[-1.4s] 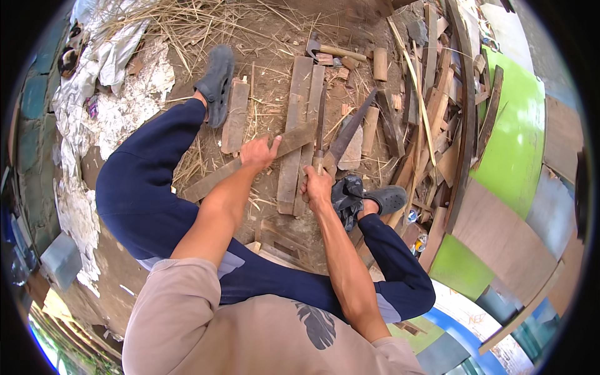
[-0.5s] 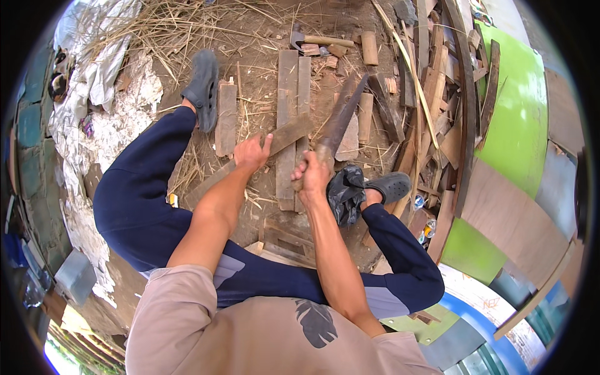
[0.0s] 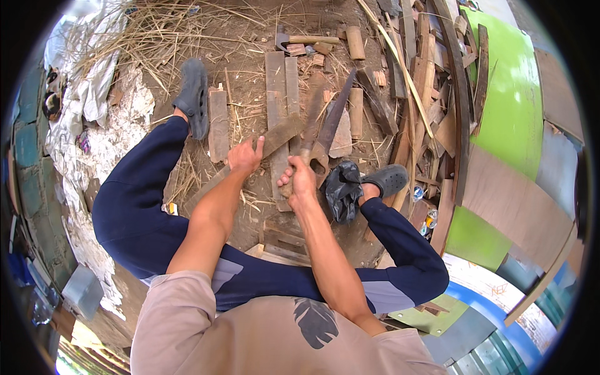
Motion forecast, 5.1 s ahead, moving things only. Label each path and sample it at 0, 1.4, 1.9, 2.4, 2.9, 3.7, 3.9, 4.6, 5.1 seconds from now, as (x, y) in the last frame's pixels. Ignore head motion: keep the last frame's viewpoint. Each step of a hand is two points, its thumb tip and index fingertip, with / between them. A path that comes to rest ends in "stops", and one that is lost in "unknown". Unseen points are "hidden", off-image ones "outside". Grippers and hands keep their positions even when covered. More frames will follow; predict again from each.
machete with wooden handle: (308, 137) (342, 166) (335, 160) (350, 156) (334, 150) (368, 147) (366, 142) (321, 146) (331, 145)
long brown wooden plank: (244, 163) (245, 162) (257, 156) (244, 151) (254, 165) (313, 162) (307, 161) (261, 140) (256, 151)
left hand: (262, 138)/(252, 140) (289, 113)/(283, 105) (290, 144)/(272, 125) (265, 124)/(261, 122) (285, 133)/(278, 141) (319, 177)/(310, 145) (311, 169)/(296, 147) (275, 119)/(261, 108) (269, 136)/(253, 136)
right hand: (292, 154)/(293, 160) (332, 194)/(323, 201) (322, 183)/(316, 194) (333, 175)/(326, 183) (312, 167)/(317, 168) (335, 160)/(340, 153) (332, 163)/(336, 155) (311, 175)/(310, 180) (317, 169)/(315, 174)

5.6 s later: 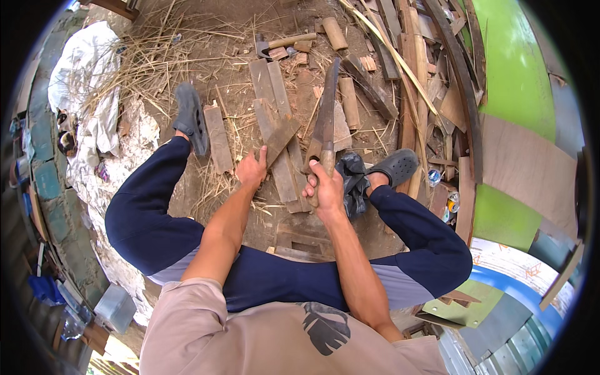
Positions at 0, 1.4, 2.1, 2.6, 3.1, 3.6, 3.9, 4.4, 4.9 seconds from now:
machete with wooden handle: (328, 129) (316, 121) (296, 127) (313, 131) (329, 142) (306, 146) (327, 124) (301, 135) (298, 141)
left hand: (263, 146)/(254, 154) (261, 146)/(258, 152) (261, 146)/(259, 154) (261, 145)/(258, 143) (291, 114)/(290, 105) (262, 153)/(244, 151) (265, 159)/(247, 156) stops
right hand: (312, 159)/(313, 164) (301, 154)/(304, 159) (295, 134)/(295, 145) (314, 147)/(307, 159) (338, 171)/(332, 182) (297, 170)/(299, 175) (308, 156)/(309, 161) (307, 149)/(304, 157) (287, 158)/(288, 165)

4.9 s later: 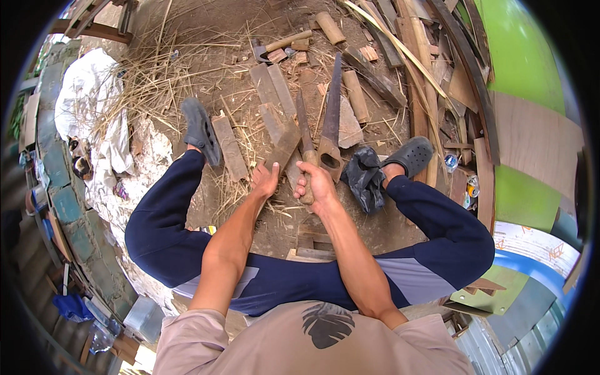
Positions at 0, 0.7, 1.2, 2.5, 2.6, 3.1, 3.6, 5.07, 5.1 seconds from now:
machete with wooden handle: (307, 142) (315, 136) (325, 128) (306, 140) (307, 140) (313, 138) (307, 141) (320, 140) (307, 148)
right hand: (298, 161)/(300, 168) (317, 152)/(316, 161) (310, 162)/(312, 168) (301, 165)/(303, 170) (303, 162)/(304, 167) (310, 156)/(310, 162) (302, 169)/(303, 175) (304, 166)/(306, 172) (299, 169)/(303, 175)

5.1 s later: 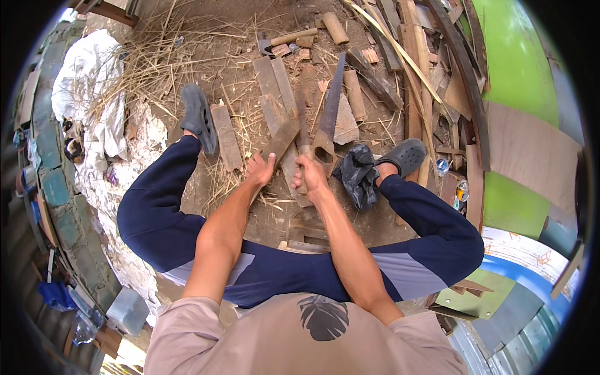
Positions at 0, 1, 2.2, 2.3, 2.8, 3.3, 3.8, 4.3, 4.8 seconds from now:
machete with wooden handle: (304, 137) (309, 127) (324, 115) (321, 125) (313, 121) (305, 125) (312, 126) (389, 146) (390, 147)
long brown wooden plank: hidden (263, 160) hidden hidden (264, 159) (264, 159) (265, 159) (282, 155) hidden
right hand: (295, 157)/(298, 163) (309, 139)/(310, 147) (316, 141)/(313, 152) (309, 145)/(309, 155) (309, 143)/(306, 155) (305, 136)/(304, 147) (314, 152)/(312, 164) (399, 233)/(388, 239) (399, 225)/(386, 233)

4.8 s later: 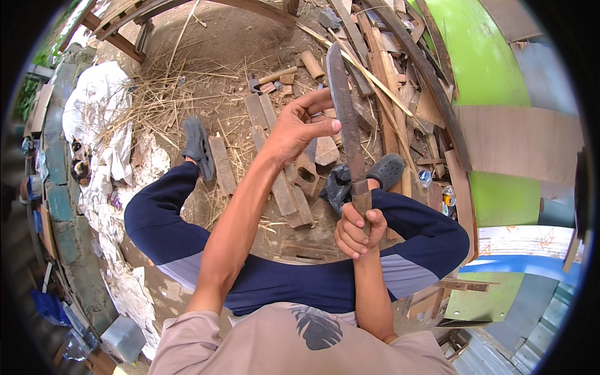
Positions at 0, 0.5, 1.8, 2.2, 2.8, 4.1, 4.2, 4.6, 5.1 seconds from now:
machete with wooden handle: (353, 146) (343, 148) (325, 168) (308, 151) (304, 150) (297, 155) (299, 152) (293, 157) (296, 142)
left hand: (340, 125)/(334, 91) (322, 109)/(323, 93) (281, 133)/(277, 130) (265, 177)/(242, 179) (270, 181)/(247, 183) unknown
right hand: (374, 213)/(364, 223) (365, 209)/(356, 220) (319, 189)/(320, 193) (304, 175)/(307, 175) (298, 172)/(302, 175) (295, 167)/(294, 174) (294, 165)/(295, 173) (286, 170)/(288, 175) (293, 153)/(293, 161)

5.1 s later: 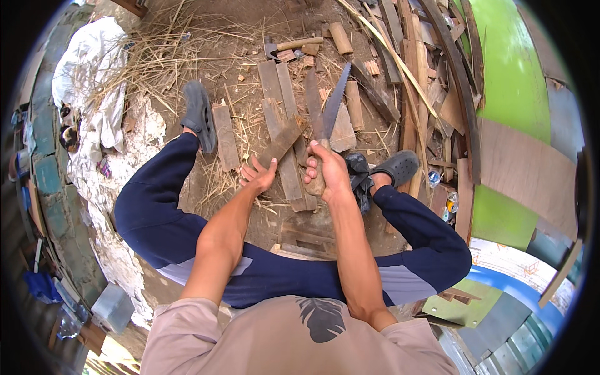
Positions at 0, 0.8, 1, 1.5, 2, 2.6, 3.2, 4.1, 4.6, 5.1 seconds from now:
machete with wooden handle: (318, 129) (333, 125) (308, 142) (293, 134) (306, 142) (311, 142) (330, 130) (325, 137) (348, 114) (307, 136)
right hand: (314, 141)/(311, 149) (319, 144)/(319, 151) (299, 157)/(300, 164) (292, 149)/(288, 160) (302, 154)/(299, 163) (303, 154)/(304, 163) (313, 147)/(314, 155) (308, 152)/(309, 162) (325, 139)/(325, 147) (300, 141)/(301, 150)

